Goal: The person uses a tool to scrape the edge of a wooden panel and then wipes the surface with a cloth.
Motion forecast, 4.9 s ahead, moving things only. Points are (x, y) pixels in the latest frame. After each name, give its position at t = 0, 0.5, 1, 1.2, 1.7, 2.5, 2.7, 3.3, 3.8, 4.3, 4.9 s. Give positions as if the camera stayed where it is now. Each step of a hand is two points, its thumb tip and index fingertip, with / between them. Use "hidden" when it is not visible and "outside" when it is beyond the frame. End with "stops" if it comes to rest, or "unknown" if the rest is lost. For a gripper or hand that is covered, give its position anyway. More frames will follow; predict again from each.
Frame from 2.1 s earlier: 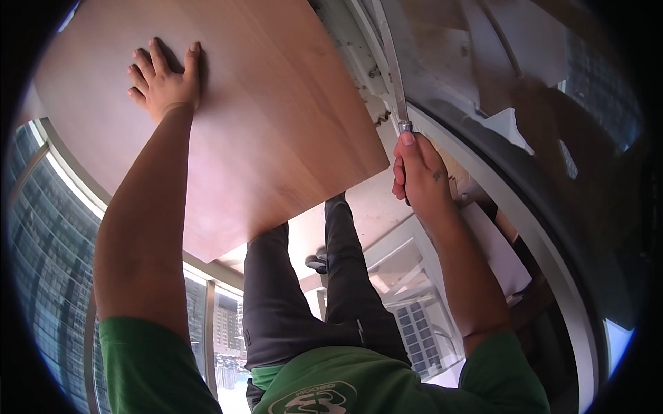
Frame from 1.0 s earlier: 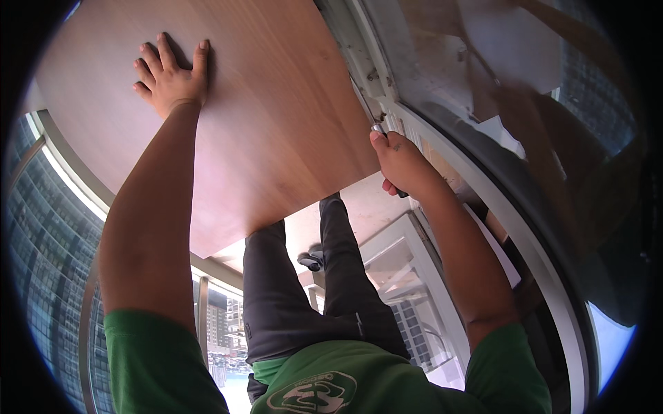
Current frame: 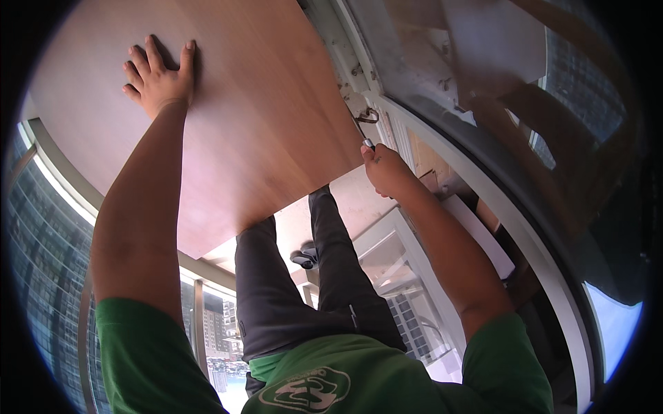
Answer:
long metal file with black handle: (364, 137) (374, 158) (374, 161) (377, 166) (390, 185) (382, 173) (378, 168) (340, 60) (308, 14) (302, 5) (312, 27)
right hand: (366, 149)/(375, 165) (375, 171)/(382, 186) (375, 175)/(383, 186) (381, 186)/(389, 199) (394, 203)/(402, 214) (387, 191)/(391, 206) (382, 179)/(389, 194) (351, 82)/(351, 111) (318, 28)/(327, 60) (308, 14)/(321, 42) (315, 37)/(328, 65)

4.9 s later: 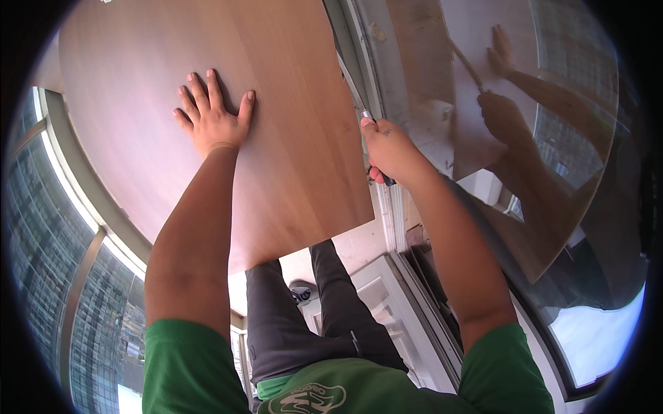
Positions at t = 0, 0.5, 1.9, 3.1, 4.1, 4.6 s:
long metal file with black handle: (362, 107) (367, 137) (378, 182) (382, 191) (374, 172) (375, 182)
right hand: (364, 118)/(367, 142) (369, 150)/(371, 171) (381, 198)/(382, 213) (384, 213)/(383, 218) (381, 193)/(374, 174) (383, 204)/(378, 184)

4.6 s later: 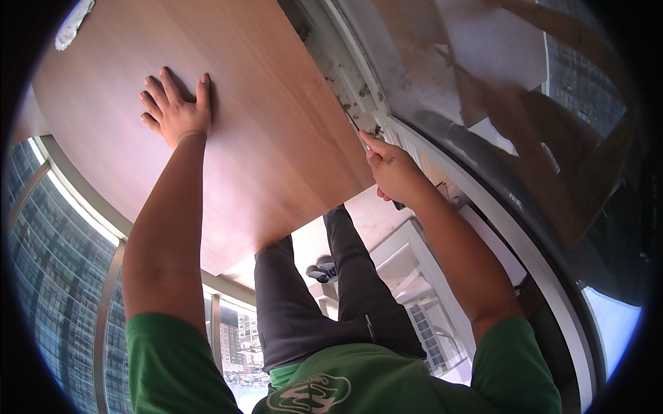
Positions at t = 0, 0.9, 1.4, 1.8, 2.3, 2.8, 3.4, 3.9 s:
long metal file with black handle: (359, 136) (349, 117) (328, 82) (365, 141) (394, 176) (381, 144) (370, 149) (381, 172)
right hand: (372, 158)/(365, 138) (362, 140)/(353, 119) (341, 107)/(330, 92) (376, 163)/(364, 143) (403, 201)/(395, 182) (385, 166)/(378, 160) (373, 160)/(380, 177) (381, 178)/(385, 192)

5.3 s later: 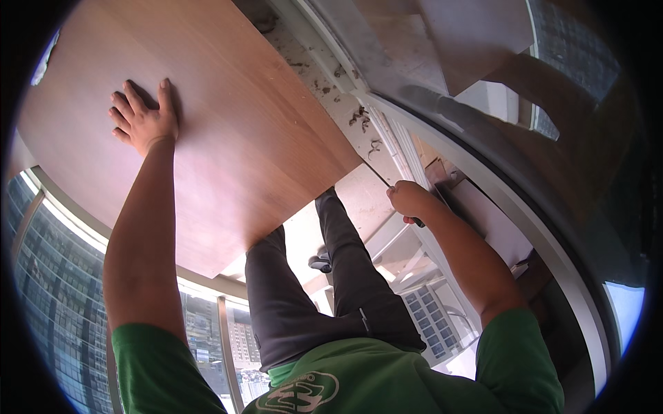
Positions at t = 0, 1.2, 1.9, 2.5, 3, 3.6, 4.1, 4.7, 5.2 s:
long metal file with black handle: (384, 182) (331, 87) (314, 69) (333, 84) (227, 11) outside outside outside outside
right hand: (388, 187)/(394, 199) (330, 116)/(328, 100) (319, 95)/(316, 78) (324, 127)/(335, 123) (231, 37)/(238, 55) outside outside outside outside

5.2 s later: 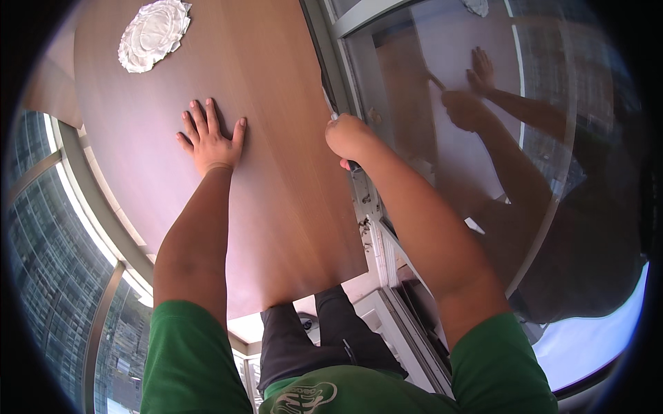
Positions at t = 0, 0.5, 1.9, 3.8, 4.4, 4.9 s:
long metal file with black handle: (333, 110) (335, 121) (349, 156) (362, 205) (365, 228) (362, 223)
right hand: (335, 121)/(338, 139) (339, 137)/(342, 149) (353, 171)/(357, 185) (362, 215)/(367, 226) (369, 240)/(368, 239) (362, 230)/(362, 227)

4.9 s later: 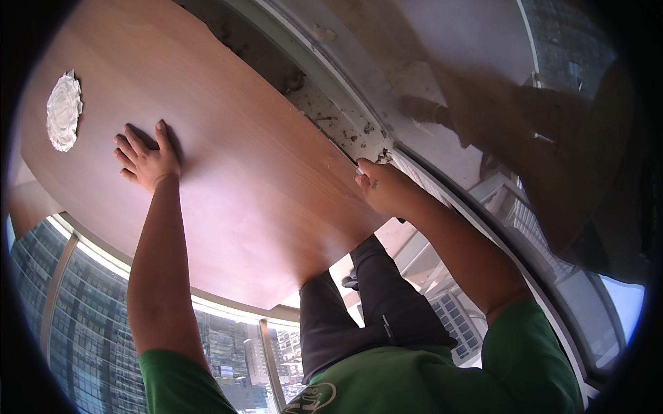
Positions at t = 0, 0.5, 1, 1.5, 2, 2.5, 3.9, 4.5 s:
long metal file with black handle: (353, 164) (352, 160) (348, 154) (266, 77) (273, 77) (286, 83) (167, 6) (164, 1)
right hand: (355, 173)/(357, 169) (353, 169)/(355, 159) (351, 158)/(351, 151) (267, 96)/(288, 103) (268, 82)/(291, 94) (286, 98)/(311, 113) (167, 12)/(183, 25) (166, 6)/(187, 12)

